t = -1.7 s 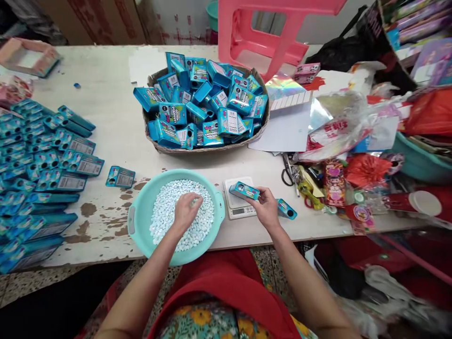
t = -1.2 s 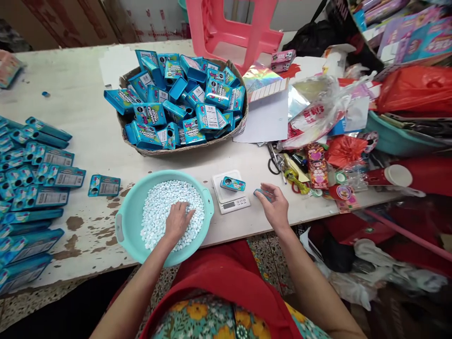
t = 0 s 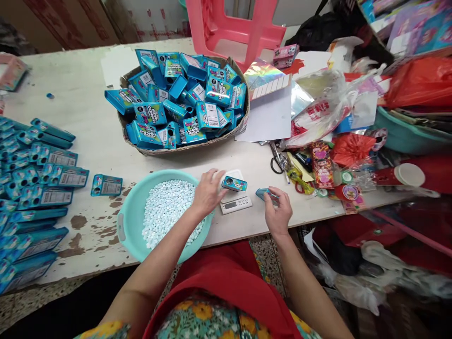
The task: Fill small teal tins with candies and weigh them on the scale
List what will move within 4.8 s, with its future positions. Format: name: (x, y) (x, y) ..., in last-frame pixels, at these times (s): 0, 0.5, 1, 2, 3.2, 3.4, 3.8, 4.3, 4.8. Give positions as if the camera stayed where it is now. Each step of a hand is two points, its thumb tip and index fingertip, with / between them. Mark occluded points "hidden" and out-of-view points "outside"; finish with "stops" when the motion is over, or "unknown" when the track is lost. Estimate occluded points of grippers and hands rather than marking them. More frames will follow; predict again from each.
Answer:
teal candy tin: (234, 183) (138, 164) (119, 176) (112, 180) stops
teal candy tin: (265, 194) (267, 199) (266, 200) (189, 220) (174, 224) (175, 224) (175, 224) (192, 214) (175, 218)
left hand: (226, 190)/(225, 175) (140, 169)/(127, 162) (123, 178)/(111, 173) (154, 213)/(157, 215) (144, 207)/(147, 209) (145, 207)/(148, 209) (143, 207)/(151, 211) (181, 208)/(182, 205) (174, 218)/(173, 219)
right hand: (268, 195)/(269, 189) (268, 194)/(270, 183) (265, 211)/(270, 186) (185, 229)/(188, 216) (171, 232)/(170, 220) (172, 232)/(172, 220) (171, 231)/(170, 219) (187, 222)/(192, 207) (172, 224)/(174, 212)

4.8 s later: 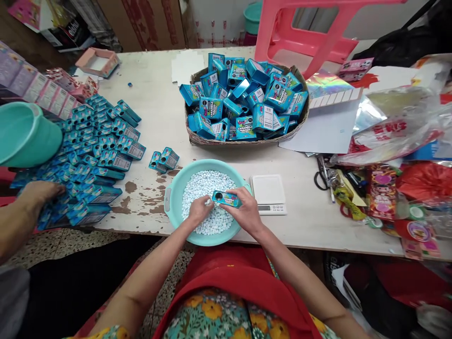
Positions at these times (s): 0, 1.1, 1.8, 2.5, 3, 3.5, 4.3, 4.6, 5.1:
teal candy tin: (226, 199) (221, 205) (220, 201) (271, 187) (276, 185) stops
teal candy tin: (203, 126) (203, 126) (203, 126) (201, 125) (205, 140) (221, 212) (229, 200) (221, 205) (219, 204)
left hand: (213, 202)/(211, 203) (202, 179)/(204, 187) (211, 175)/(211, 185) (210, 129)/(197, 119) (207, 141)/(202, 133) (210, 200)/(207, 197) (213, 192)/(210, 193) (207, 181)/(205, 179) (209, 181)/(207, 183)
right hand: (222, 203)/(226, 193) (217, 211)/(218, 201) (219, 204)/(220, 195) (274, 186)/(282, 180) (280, 189)/(295, 174) (225, 222)/(227, 203) (230, 206)/(234, 197) (220, 210)/(221, 201) (216, 210)/(219, 200)

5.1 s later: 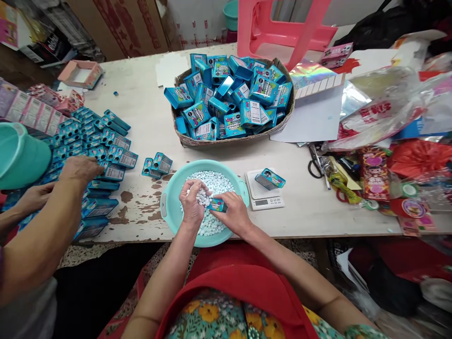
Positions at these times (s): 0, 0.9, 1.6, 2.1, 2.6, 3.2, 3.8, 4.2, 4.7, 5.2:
teal candy tin: (270, 179) (270, 179) (270, 179) (270, 179) (270, 179) (270, 179) (270, 179) (270, 179) (277, 179) (163, 153)
teal candy tin: (216, 204) (218, 199) (231, 197) (222, 195) (213, 207) (217, 205) (215, 200) (219, 197) (291, 209) (268, 175)
left hand: (200, 182)/(199, 185) (204, 178)/(205, 181) (215, 193)/(215, 190) (211, 202)/(210, 204) (185, 185)/(191, 191) (195, 178)/(199, 187) (198, 173)/(199, 187) (192, 172)/(195, 181) (273, 180)/(281, 174) (166, 154)/(155, 149)
right hand: (212, 211)/(214, 200) (213, 207)/(215, 196) (226, 202)/(231, 188) (218, 200)/(221, 190) (210, 211)/(210, 201) (214, 208)/(216, 200) (213, 205)/(213, 195) (219, 204)/(222, 191) (293, 213)/(299, 202) (274, 168)/(284, 157)

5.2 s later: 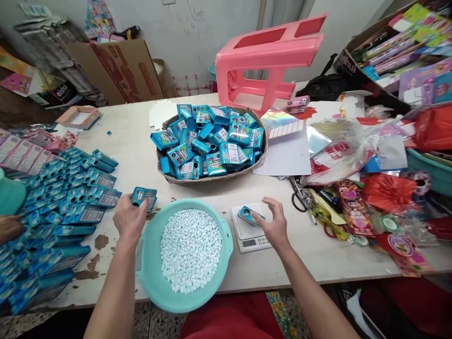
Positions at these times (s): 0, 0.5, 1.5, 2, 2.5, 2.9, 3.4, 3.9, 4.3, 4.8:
teal candy tin: (143, 197) (153, 201) stops
teal candy tin: (232, 153) (232, 153) (199, 257) (196, 257) (194, 258) (192, 258) (200, 260) (202, 245) (193, 260) (195, 259)
left hand: (145, 198)/(134, 194) (187, 216)/(186, 210) (171, 238)/(174, 238) (171, 231)/(174, 238) (170, 235)/(173, 243) (174, 237)/(177, 244) (188, 246)/(184, 242) (193, 252)/(191, 257) (163, 241)/(166, 246) (165, 237)/(168, 241)
right hand: (252, 212)/(261, 199) (226, 159)/(221, 158) (194, 266)/(195, 252) (191, 264)/(191, 253) (190, 266)/(189, 256) (191, 264)/(191, 252) (199, 273)/(201, 258) (200, 252)/(202, 241) (189, 267)/(190, 254) (186, 266)/(190, 253)

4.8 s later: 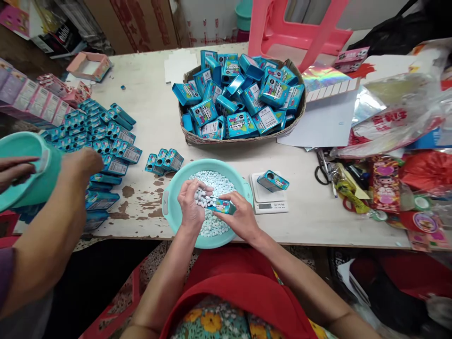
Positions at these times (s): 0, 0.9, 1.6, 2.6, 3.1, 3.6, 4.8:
teal candy tin: (222, 204) (223, 201) (268, 213) (316, 207) stops
left hand: (198, 180)/(200, 185) (212, 175)/(210, 183) (211, 190)/(210, 193) (273, 171)/(276, 173) (276, 170)/(283, 171) (233, 193)/(226, 192) (232, 202)/(231, 199)
right hand: (215, 209)/(219, 198) (219, 207)/(221, 196) (271, 221)/(280, 207) (319, 209)/(329, 208) stops

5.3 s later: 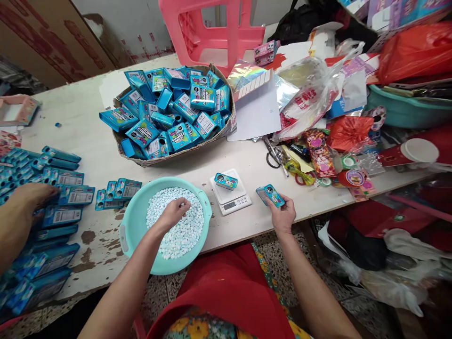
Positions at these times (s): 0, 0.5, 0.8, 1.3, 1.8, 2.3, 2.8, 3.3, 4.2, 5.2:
teal candy tin: (226, 180) (226, 180) (228, 182) (99, 169) (109, 171) stops
teal candy tin: (271, 196) (272, 195) (271, 196) (266, 191) (229, 183) (229, 184) (224, 183) (179, 213) (228, 185) (224, 183)
teal candy tin: (157, 147) (157, 147) (157, 147) (157, 147) (157, 147) (157, 147) (157, 147) (157, 147) (157, 147) (182, 223)
left hand: (192, 204)/(190, 209) (220, 178)/(226, 175) (223, 182)/(231, 173) (104, 174)/(84, 166) (109, 172)/(102, 171) (190, 218)/(191, 220) (166, 202)/(167, 207) (138, 205)/(152, 207) (167, 205)/(168, 198) (167, 221)/(167, 208)
right hand: (269, 199)/(279, 195) (269, 198)/(279, 194) (270, 198)/(280, 194) (263, 195)/(275, 188) (227, 190)/(234, 177) (257, 188)/(260, 184) (219, 190)/(225, 182) (174, 221)/(176, 209) (225, 190)/(234, 183) (183, 226)/(173, 208)

